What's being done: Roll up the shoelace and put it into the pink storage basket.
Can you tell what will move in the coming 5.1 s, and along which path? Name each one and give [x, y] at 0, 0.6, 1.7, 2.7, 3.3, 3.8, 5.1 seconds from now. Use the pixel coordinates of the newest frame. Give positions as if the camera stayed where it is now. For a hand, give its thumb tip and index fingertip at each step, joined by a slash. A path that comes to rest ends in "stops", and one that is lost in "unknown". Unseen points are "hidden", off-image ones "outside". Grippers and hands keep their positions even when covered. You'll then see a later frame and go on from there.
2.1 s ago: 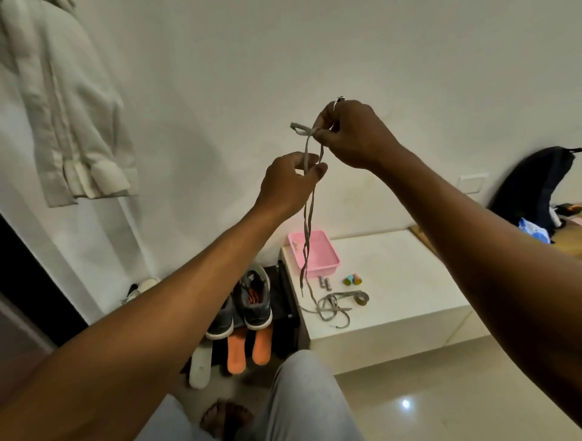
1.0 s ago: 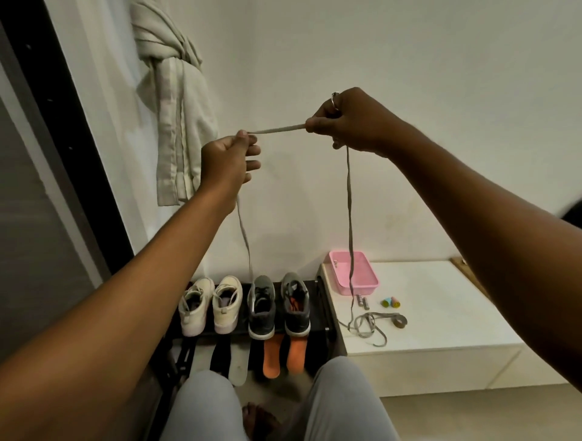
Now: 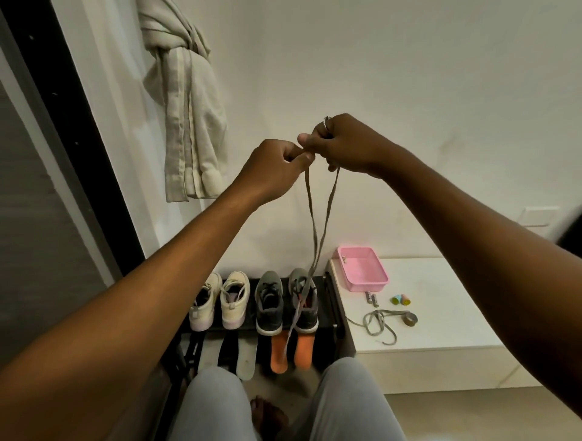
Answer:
grey flat shoelace: [307, 175] [309, 176] [322, 201] [335, 213] [327, 202] [322, 198] [313, 188]
left hand: [310, 151]/[308, 163] [316, 153]/[312, 164] [312, 138]/[313, 148] [302, 154]/[306, 176] [297, 170]/[302, 170] [299, 179]/[297, 187] [313, 176]/[301, 188]
right hand: [302, 136]/[322, 157] [307, 132]/[320, 163] [308, 154]/[303, 174] [305, 170]/[318, 190] [314, 169]/[315, 190] [317, 175]/[302, 178] [315, 173]/[312, 162]

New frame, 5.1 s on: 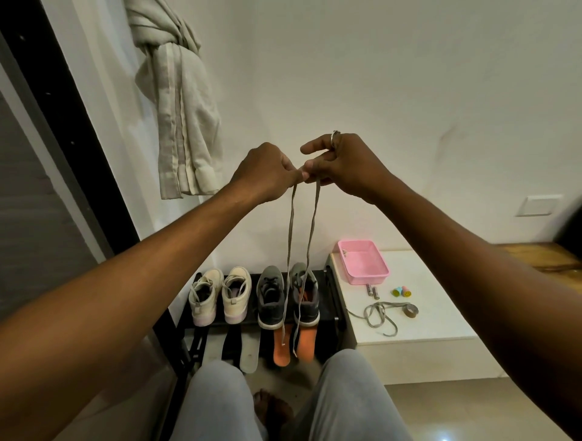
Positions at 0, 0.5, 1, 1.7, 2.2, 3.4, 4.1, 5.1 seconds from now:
grey flat shoelace: [307, 182] [314, 186] [312, 183] [342, 222] [345, 222] [300, 215] [277, 215] [275, 207]
left hand: [307, 170]/[296, 182] [317, 167]/[317, 176] [312, 143]/[316, 152] [300, 193]/[296, 190] [303, 188]/[300, 207] [297, 215]/[300, 246] [252, 178]/[270, 186] [254, 180]/[268, 189]
right hand: [309, 167]/[306, 155] [313, 154]/[307, 141] [312, 151]/[296, 163] [305, 181]/[306, 200] [305, 183]/[312, 201] [300, 187]/[317, 203] [290, 216]/[304, 240] [291, 223]/[301, 251]

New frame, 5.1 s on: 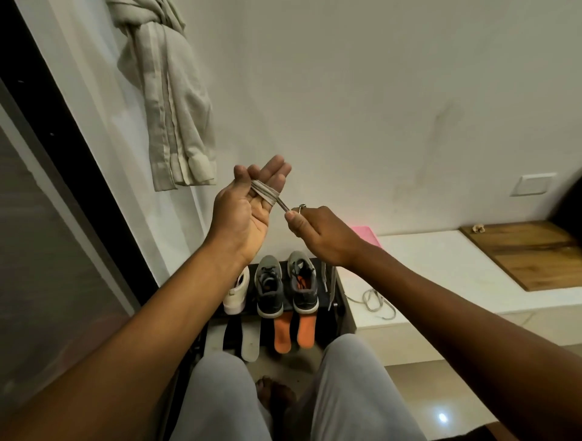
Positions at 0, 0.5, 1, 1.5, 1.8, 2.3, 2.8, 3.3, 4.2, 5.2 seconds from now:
grey flat shoelace: [269, 193] [280, 211] [289, 238] [263, 204] [267, 217] [267, 217] [269, 216] [263, 213] [277, 214] [293, 229]
left hand: [246, 165]/[262, 174] [273, 197]/[292, 204] [292, 205]/[296, 232] [245, 177]/[261, 183] [258, 193]/[275, 195] [261, 212]/[276, 204] [260, 208]/[269, 200] [255, 206]/[264, 196] [267, 208]/[282, 199] [291, 231]/[297, 233]
right hand: [287, 209]/[298, 238] [285, 217]/[311, 216] [290, 193]/[304, 205] [282, 232]/[276, 242] [275, 230]/[295, 235] [268, 229]/[266, 231] [268, 227]/[278, 211] [262, 233]/[256, 222] [270, 217]/[278, 209] [294, 231]/[298, 242]

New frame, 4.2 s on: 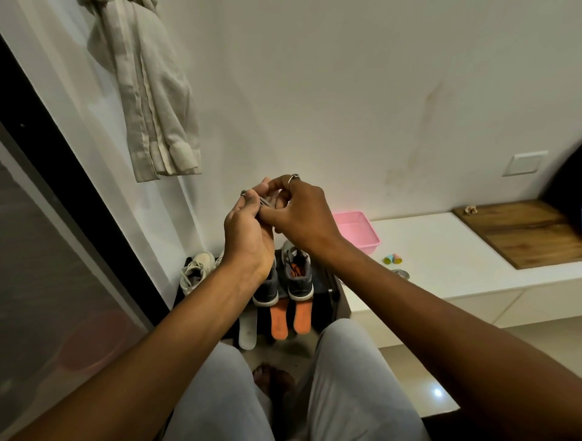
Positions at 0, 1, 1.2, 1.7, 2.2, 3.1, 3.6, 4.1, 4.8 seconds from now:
grey flat shoelace: [264, 202] [282, 216] [281, 218] [297, 224] [309, 214] [321, 221] [336, 224] [351, 227] [349, 245]
left hand: [253, 195]/[268, 185] [280, 219]/[286, 221] [283, 216]/[281, 221] [271, 206]/[268, 216] [311, 234]/[312, 233] [315, 208]/[303, 205] [332, 216]/[333, 218] [349, 224]/[351, 222] [346, 237]/[342, 239]
right hand: [256, 205]/[264, 197] [283, 219]/[287, 230] [283, 220]/[288, 233] [312, 223]/[309, 230] [316, 216]/[320, 216] [325, 222]/[328, 223] [339, 226]/[342, 227] [354, 229]/[359, 226] [349, 248]/[354, 246]

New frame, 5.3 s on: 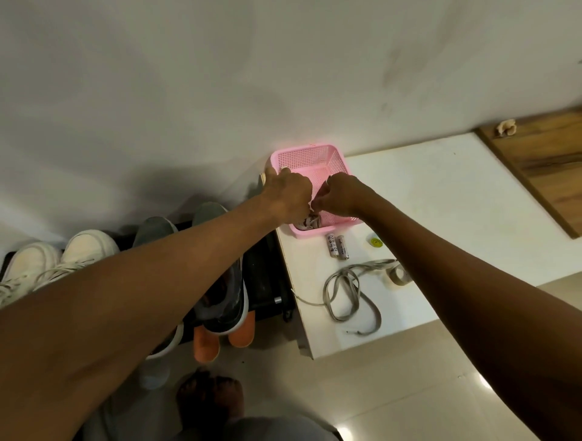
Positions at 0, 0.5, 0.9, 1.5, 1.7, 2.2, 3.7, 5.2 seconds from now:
grey flat shoelace: [347, 290] [347, 290] [356, 292] [353, 288] [360, 311] hidden hidden hidden
left hand: [301, 202]/[303, 202] [340, 233]/[343, 231] [352, 276]/[346, 274] [353, 270]/[348, 262] [359, 274]/[342, 248] unknown
right hand: [313, 207]/[321, 211] [358, 219]/[356, 216] [383, 270]/[375, 257] [367, 258]/[365, 259] [365, 260]/[361, 263] unknown

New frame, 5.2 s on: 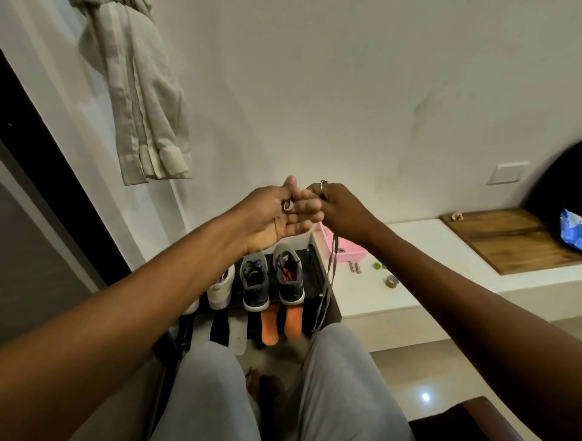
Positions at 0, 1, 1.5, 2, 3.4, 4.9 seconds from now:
grey flat shoelace: [333, 246] [310, 224] [277, 222] [289, 223] [306, 241] [277, 235]
left hand: [295, 180]/[304, 195] [298, 228]/[299, 257] [263, 189]/[283, 199] [288, 231]/[301, 229] [298, 235]/[315, 254] [264, 223]/[278, 212]
right hand: [308, 197]/[311, 216] [297, 190]/[338, 208] [298, 219]/[311, 249] [289, 219]/[314, 240] [293, 199]/[310, 222] [267, 243]/[287, 253]

